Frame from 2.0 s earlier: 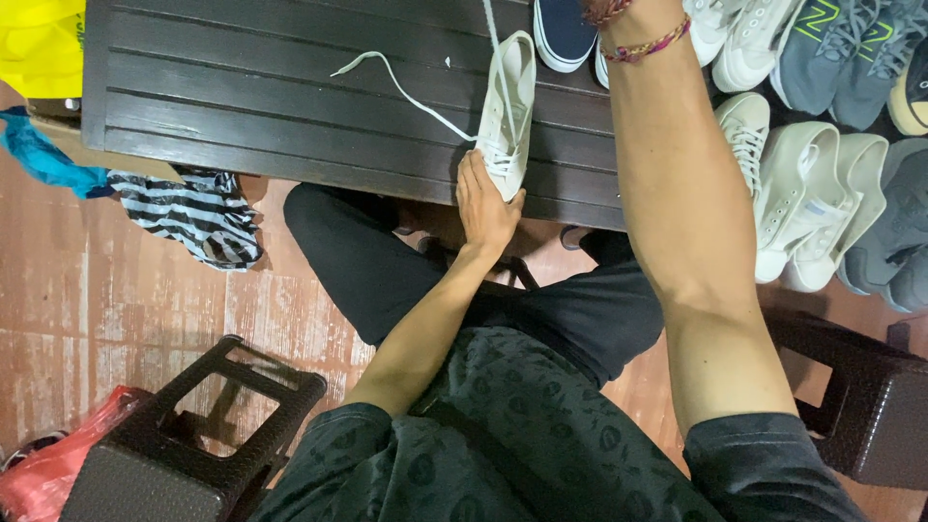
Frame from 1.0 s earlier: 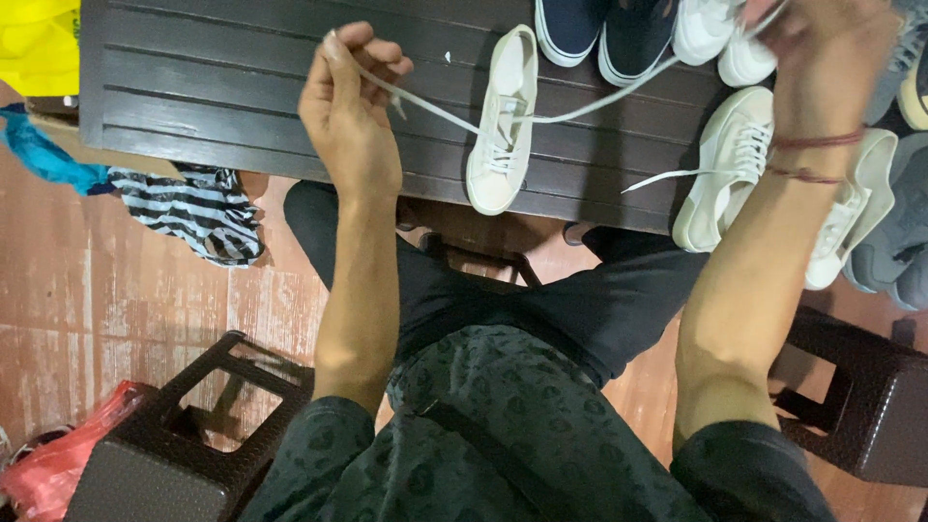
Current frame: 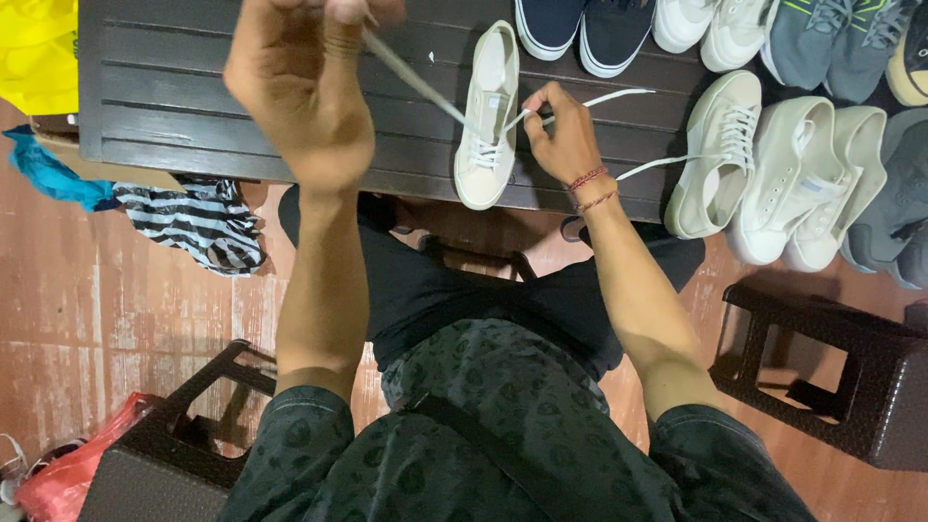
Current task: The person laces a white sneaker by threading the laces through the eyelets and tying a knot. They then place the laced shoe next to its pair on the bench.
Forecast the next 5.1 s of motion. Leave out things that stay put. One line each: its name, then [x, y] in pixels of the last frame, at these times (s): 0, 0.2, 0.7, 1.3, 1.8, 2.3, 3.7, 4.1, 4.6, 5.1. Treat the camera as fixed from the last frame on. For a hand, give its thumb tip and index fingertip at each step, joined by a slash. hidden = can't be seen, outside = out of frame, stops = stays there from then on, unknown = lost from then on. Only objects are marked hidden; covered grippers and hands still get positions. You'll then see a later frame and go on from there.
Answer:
white shoelace: [489, 136] [485, 137] [487, 137] [598, 153] [564, 123] [537, 131] [500, 146] [499, 147] [500, 148] [506, 141]
left hand: outside outside outside [713, 53]/[652, 38] [558, 132]/[560, 137] [516, 118]/[514, 132] [487, 122]/[500, 130] [484, 129]/[499, 132] [491, 126]/[498, 131] [481, 127]/[480, 110]
right hand: [534, 114]/[531, 114] [533, 133]/[529, 135] [648, 146]/[642, 140] [643, 71]/[661, 127] [861, 73]/[832, 78] [781, 145]/[806, 150] [511, 138]/[507, 130] [510, 137]/[509, 130] [509, 134]/[505, 132] [504, 123]/[512, 129]

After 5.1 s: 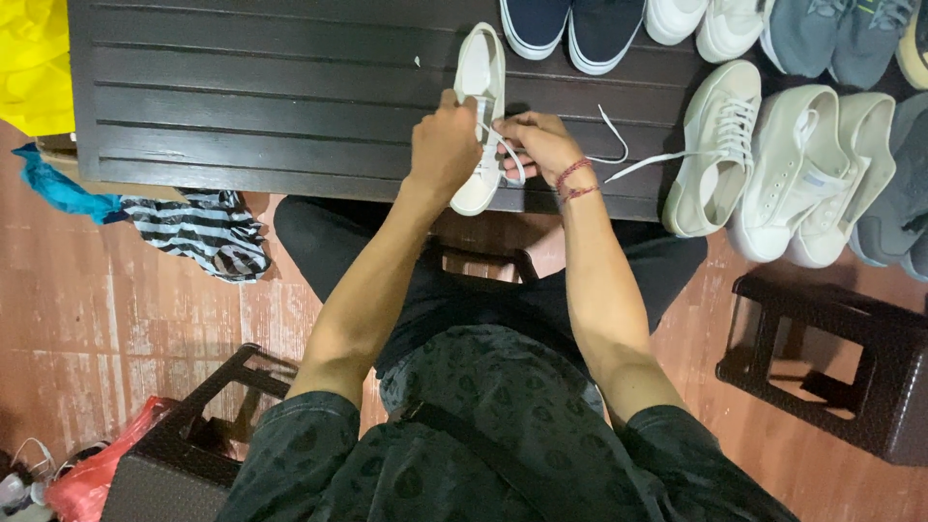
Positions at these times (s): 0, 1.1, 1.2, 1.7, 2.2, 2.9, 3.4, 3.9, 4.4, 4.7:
white shoelace: [496, 142] [470, 135] [468, 136] [468, 135] [467, 132] [458, 119] [461, 134] stops
left hand: [469, 130]/[467, 112] [310, 49]/[320, 67] [314, 52]/[322, 67] [330, 64]/[330, 75] [348, 63]/[349, 70] [343, 71]/[341, 84] [330, 75]/[327, 92] [325, 88]/[330, 105] [311, 100]/[319, 114] [305, 111]/[315, 123]
right hand: [493, 124]/[502, 130] [512, 155]/[520, 142] [511, 153]/[522, 144] [502, 148]/[517, 138] [483, 152]/[473, 147] [479, 140]/[476, 148] [497, 143]/[499, 142] [499, 140]/[504, 142] [502, 129]/[504, 153] [502, 137]/[505, 143]

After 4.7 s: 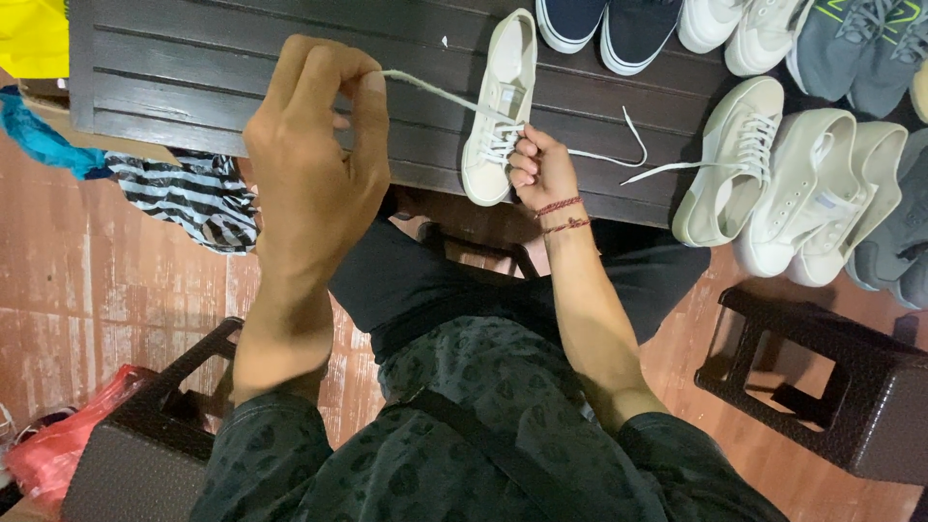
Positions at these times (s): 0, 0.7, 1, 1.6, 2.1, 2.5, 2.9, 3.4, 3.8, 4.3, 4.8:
white shoelace: [502, 120] [498, 124] [494, 125] [497, 120] [487, 122] [492, 123] [493, 129] [528, 136] [528, 133] [525, 127] [586, 92]
left hand: [366, 75]/[377, 88] [330, 86]/[341, 92] [278, 94]/[298, 108] [211, 77]/[231, 103] [200, 103]/[215, 120] [205, 81]/[234, 108] [398, 136]/[394, 152] [536, 187]/[555, 141] [567, 186]/[565, 194] [588, 181]/[596, 171] [569, 110]/[566, 95]
right hand: [525, 128]/[528, 134] [519, 127]/[518, 133] [526, 130]/[531, 139] [525, 113]/[509, 80] [526, 112]/[519, 121] [512, 127]/[500, 132] [503, 121]/[505, 139] [658, 40]/[642, 59] [728, 23]/[700, 30] [727, 0]/[705, 13] outside/[810, 27]

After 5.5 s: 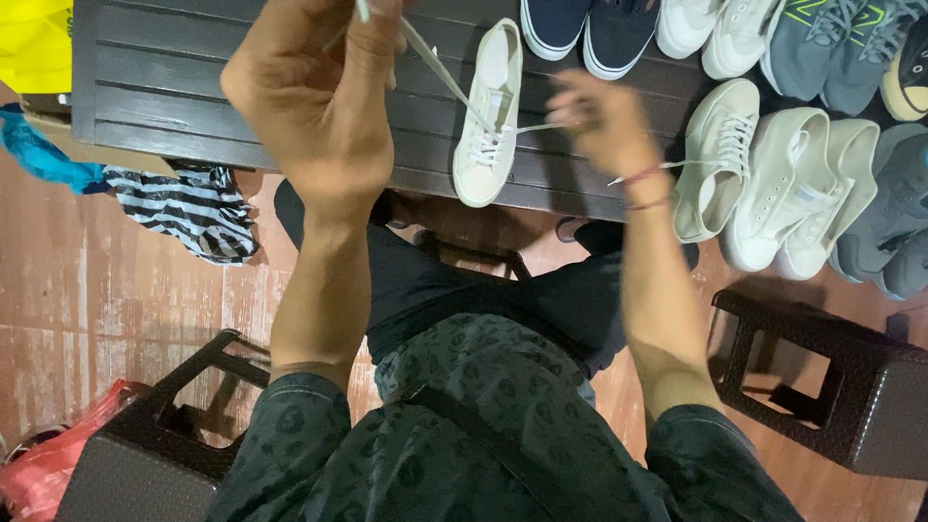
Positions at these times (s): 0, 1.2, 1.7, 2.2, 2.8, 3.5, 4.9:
white shoelace: [489, 130] [477, 140] [486, 148] [488, 144] [479, 147] [514, 131] [526, 139]
left hand: outside [402, 95]/[410, 89] [473, 126]/[472, 129] [476, 116]/[473, 123] [472, 113]/[471, 125] [473, 131]/[485, 109] [473, 154]/[476, 137]
right hand: [569, 120]/[553, 82] [526, 193]/[515, 176] [482, 248]/[475, 243] [500, 191]/[487, 180] [482, 129]/[479, 122] [586, 119]/[573, 121] [655, 132]/[681, 117]

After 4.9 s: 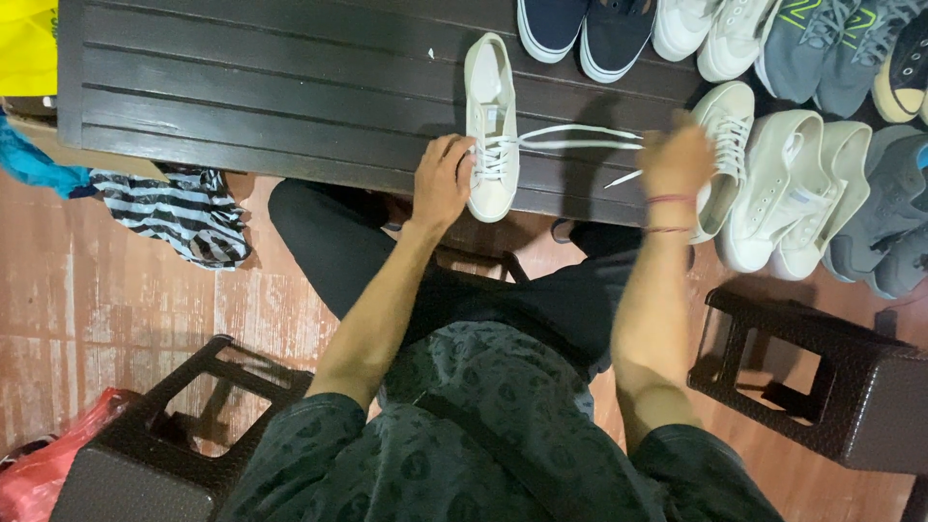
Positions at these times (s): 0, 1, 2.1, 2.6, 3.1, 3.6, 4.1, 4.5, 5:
white shoelace: [522, 141] [499, 151] [514, 142] [503, 146] [503, 138] [508, 136] [519, 126] [513, 119] [497, 134]
left hand: [469, 156]/[473, 140] [477, 140]/[478, 142] [492, 206]/[466, 140] [462, 125]/[483, 110] [467, 138]/[482, 124] [450, 130]/[482, 126] [481, 138]/[489, 131] [520, 120]/[514, 132] [535, 102]/[529, 114]
right hand: [651, 134]/[677, 118] [489, 147]/[485, 146] [527, 136]/[524, 143] [507, 142]/[505, 139] [509, 137]/[516, 138] [538, 135]/[542, 129] [651, 56]/[644, 52] [667, 28]/outside [495, 152]/[496, 147]

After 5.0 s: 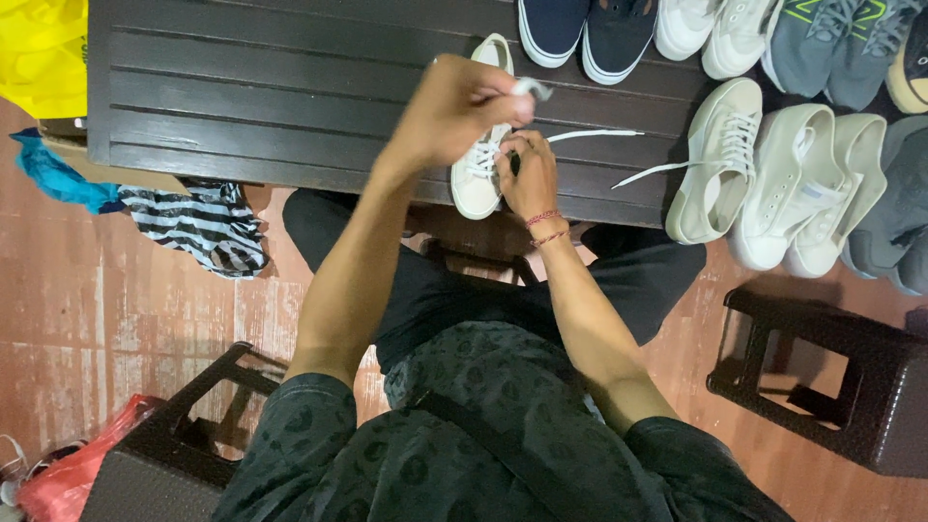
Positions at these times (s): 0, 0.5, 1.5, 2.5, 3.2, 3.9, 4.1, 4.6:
white canvas sneaker: [483, 128] [483, 128] [482, 128] [451, 132] [480, 130] stops
white shoelace: [502, 138] [485, 147] [479, 148] [453, 143] [446, 143] [443, 140] [452, 145] [480, 154]
left hand: [534, 105]/[530, 117] [241, 117]/[257, 116] [478, 165]/[470, 139] [456, 52]/[470, 50] [283, 94]/[290, 88] [265, 82]/[275, 78] [305, 83]/[313, 86] [466, 133]/[471, 142]
right hand: [501, 156]/[502, 152] [561, 167]/[555, 174] [666, 131]/[669, 123] [442, 20]/[475, 30] [496, 119]/[488, 126] [497, 131]/[482, 133] [496, 122]/[489, 120] [494, 126]/[490, 127]

